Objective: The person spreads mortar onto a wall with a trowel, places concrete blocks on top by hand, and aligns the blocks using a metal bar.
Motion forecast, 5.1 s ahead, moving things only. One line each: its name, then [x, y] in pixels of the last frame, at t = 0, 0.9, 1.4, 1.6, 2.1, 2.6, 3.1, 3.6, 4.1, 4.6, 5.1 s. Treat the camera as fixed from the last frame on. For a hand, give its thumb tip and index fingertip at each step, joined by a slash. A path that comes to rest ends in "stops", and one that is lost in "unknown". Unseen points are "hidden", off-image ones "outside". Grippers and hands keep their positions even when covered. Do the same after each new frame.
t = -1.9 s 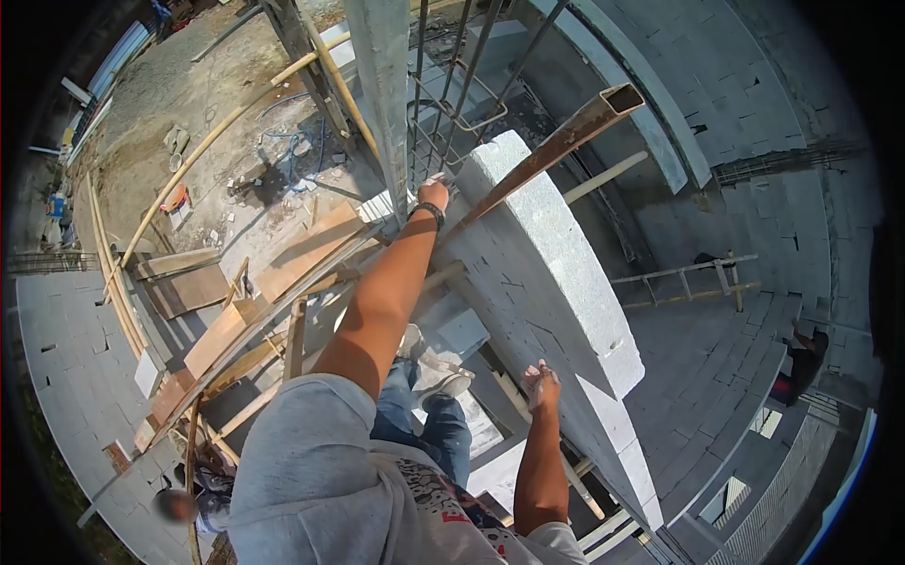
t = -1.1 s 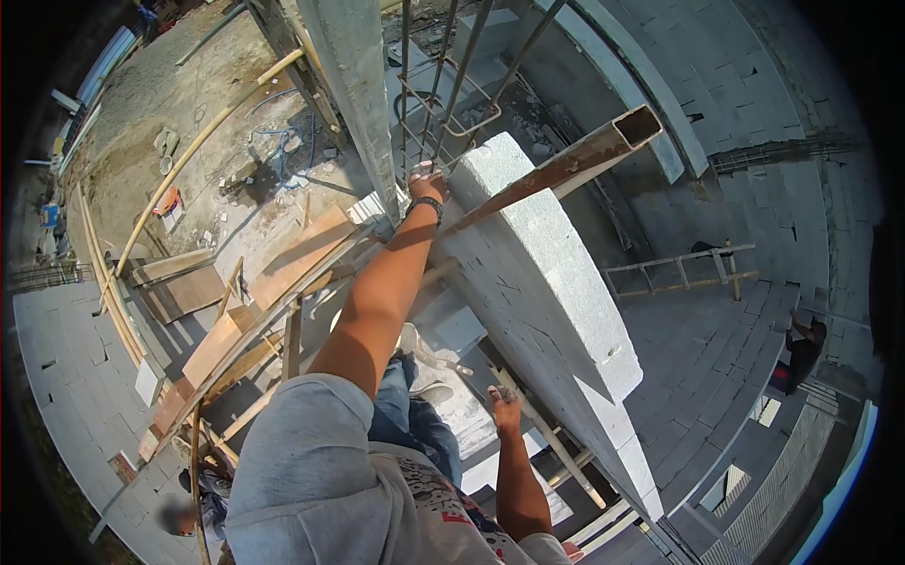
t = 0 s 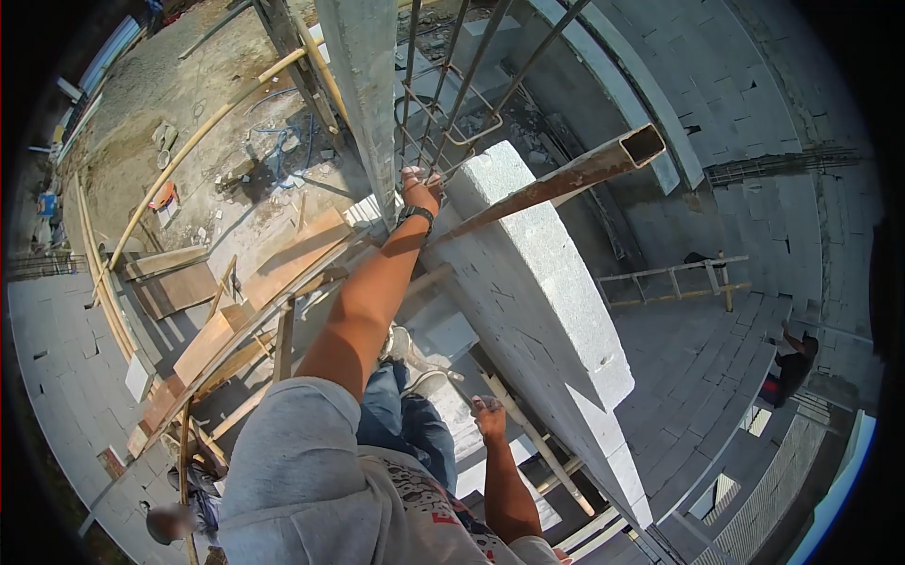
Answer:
left hand: [426, 169]/[428, 171] [446, 163]/[430, 169] [438, 171]/[428, 170] [426, 179]/[425, 174] [429, 177]/[427, 175] [420, 167]/[427, 168] [432, 177]/[434, 174] [436, 184]/[434, 172] [468, 208]/[462, 193] [471, 199]/[467, 197] [472, 203]/[474, 201]
right hand: [475, 397]/[477, 398] [470, 392]/[474, 392] [469, 394]/[474, 394] [468, 391]/[472, 392] [469, 398]/[472, 397] [468, 393]/[473, 394] [466, 393]/[469, 392] [462, 391]/[464, 391] [471, 335]/[475, 332] [517, 199]/[510, 190] [478, 195]/[472, 187]

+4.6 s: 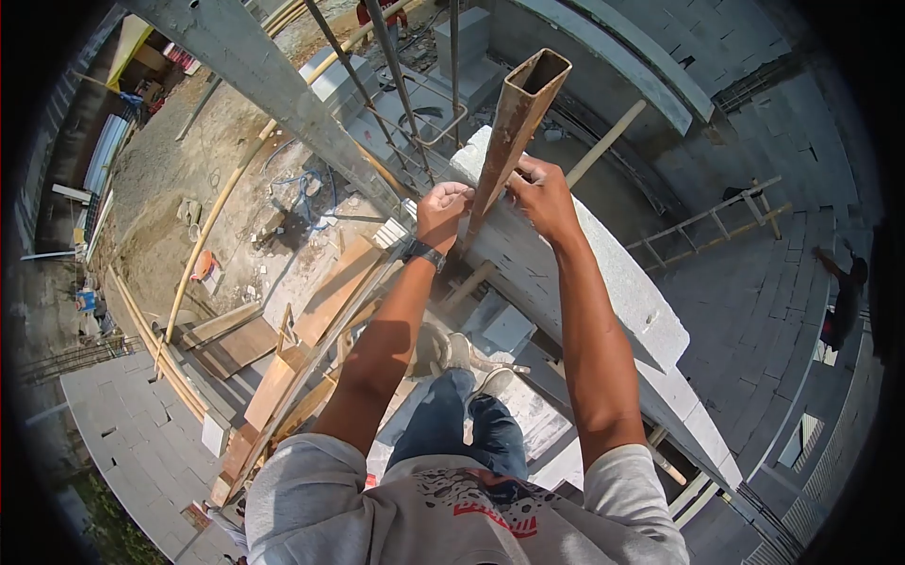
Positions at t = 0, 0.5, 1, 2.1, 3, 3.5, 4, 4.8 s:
left hand: [467, 191]/[465, 190] [469, 194]/[472, 192] [481, 227]/[467, 207] [485, 222]/[463, 200] [464, 237]/[463, 241] [467, 241]/[464, 245] [454, 203]/[452, 211] [466, 133]/[468, 144]
right hand: [501, 177]/[495, 171] [473, 185]/[467, 179] [480, 178]/[478, 169] [537, 288]/[540, 290] [544, 304]/[540, 299] [546, 303]/[543, 293] [555, 301]/[547, 294] [639, 303]/[615, 286]

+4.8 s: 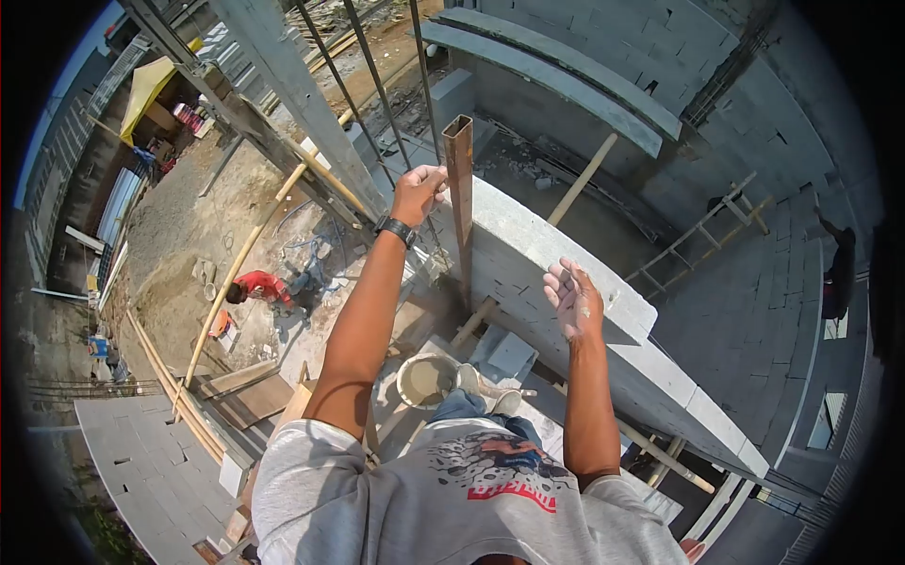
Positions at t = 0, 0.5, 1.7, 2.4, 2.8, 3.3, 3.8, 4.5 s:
thin mason's string line: [502, 233] [464, 228] [491, 200] [478, 160] [476, 143] [443, 167] [425, 159] [420, 150]
left hand: [441, 171]/[444, 178] [442, 187]/[448, 185] [456, 200]/[454, 181] [463, 196]/[450, 188] [468, 194]/[450, 188] [464, 192]/[451, 185] [409, 151]/[395, 147] [405, 145]/[398, 134]
right hand: [578, 266]/[562, 261] [455, 238]/[459, 226] [517, 211]/[527, 216] [489, 149]/[490, 136] [472, 156]/[468, 140] [458, 163]/[451, 152] [444, 149]/[446, 155] [429, 150]/[427, 148]

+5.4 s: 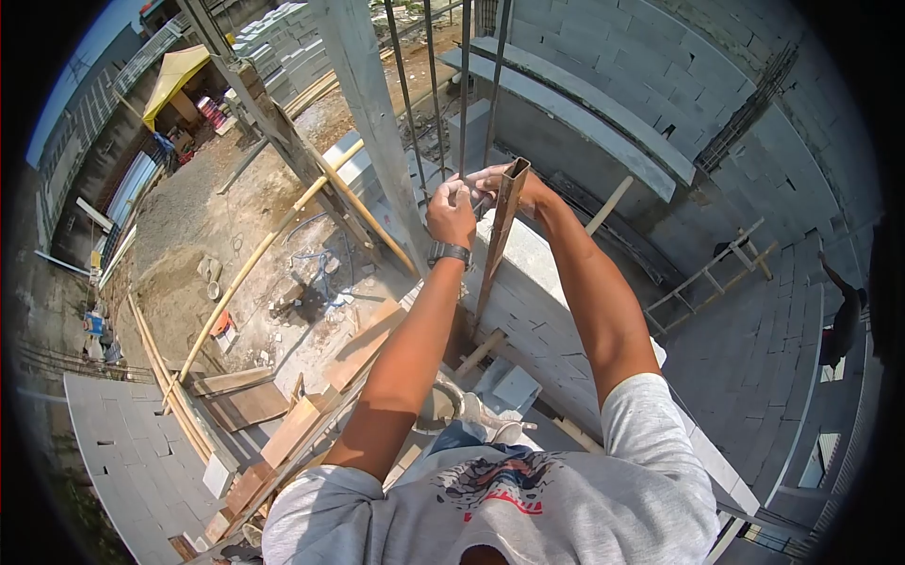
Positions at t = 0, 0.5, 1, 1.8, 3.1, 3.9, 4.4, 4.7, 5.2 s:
thin mason's string line: [471, 184] [480, 198] hidden hidden [701, 425] [701, 425] hidden hidden hidden
left hand: [463, 189]/[459, 185] [458, 194]/[452, 188] [518, 238]/[499, 215] [561, 395]/[552, 369] [650, 491]/[652, 479] [678, 516]/[679, 511] [700, 518]/[699, 513] [717, 526]/[716, 520] [733, 527]/[729, 524]
right hand: [479, 185]/[472, 183] [518, 191]/[512, 194] [594, 302]/[597, 287] [609, 460]/[616, 455] outside outside outside outside outside

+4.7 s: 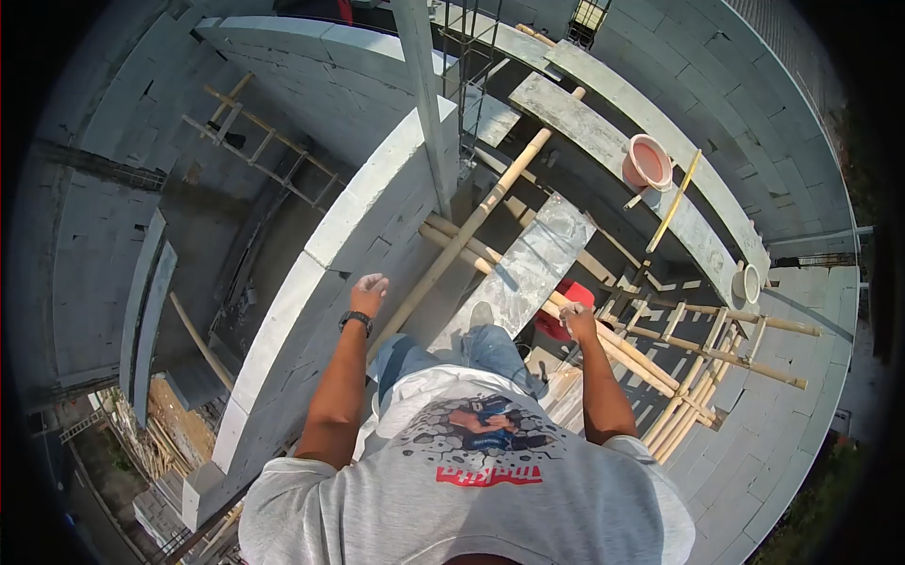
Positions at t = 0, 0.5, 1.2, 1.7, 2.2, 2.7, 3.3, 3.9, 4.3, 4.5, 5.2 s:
thin mason's string line: hidden hidden hidden hidden hidden [422, 173] [430, 163] [440, 150] [446, 141] stops
left hand: [386, 280]/[382, 276] [410, 217]/[409, 221] [407, 158]/[408, 161] [402, 160]/[403, 162] [404, 159]/[406, 159] [409, 144]/[416, 150] [413, 124]/[420, 133] [410, 120]/[413, 123] [428, 138]/[430, 143] [438, 139]/[444, 136] [428, 136]/[431, 132]
right hand: [562, 309]/[560, 310] [575, 270]/[572, 272] [604, 208]/[602, 211] [523, 142]/[523, 146] [448, 140]/[445, 143] [426, 124]/[422, 131] [434, 127]/[440, 130] [451, 109]/[453, 113] [446, 121]/[448, 125] [443, 116]/[443, 120] [440, 106]/[438, 111]

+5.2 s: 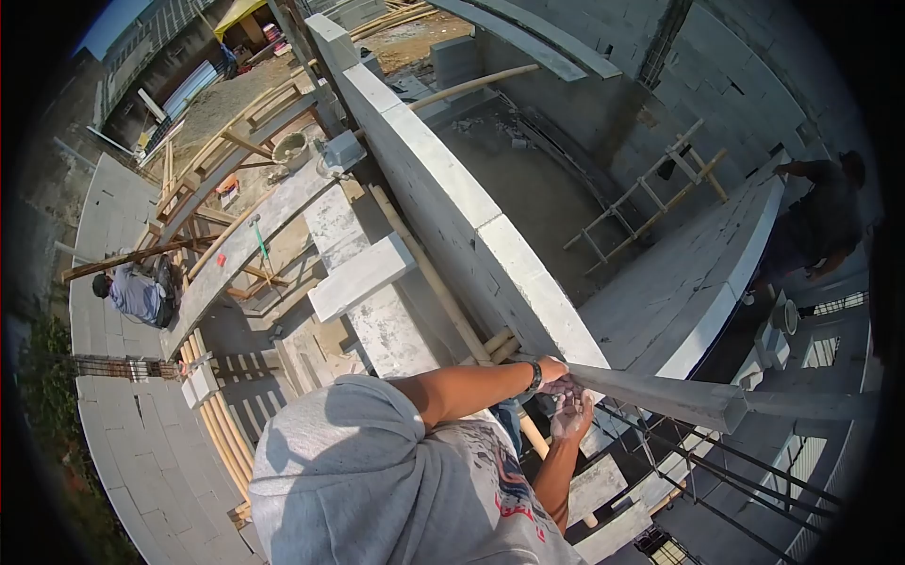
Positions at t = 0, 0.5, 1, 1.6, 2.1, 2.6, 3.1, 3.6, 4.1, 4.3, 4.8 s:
thin mason's string line: [571, 384] [566, 380] [568, 376] [576, 374] [578, 359] [594, 365] [593, 359] [592, 351] [521, 218] [524, 222] [522, 208]
left hand: [568, 371]/[571, 374] [560, 355]/[560, 354] [565, 357]/[560, 359] [576, 357]/[576, 358] [581, 360]/[579, 357] [594, 363]/[590, 358] [576, 351]/[577, 348] [595, 355]/[584, 361] [619, 356]/[610, 363] [621, 359]/[612, 367] [630, 362]/[618, 366]
right hand: [588, 393]/[585, 388] [580, 390]/[578, 391] [577, 390]/[576, 389] [580, 390]/[578, 388] [571, 364]/[570, 361] [589, 370]/[586, 369] [615, 382]/[612, 378] [615, 377]/[613, 371] [613, 379]/[611, 374] [605, 379]/[606, 372] [609, 387]/[609, 381]

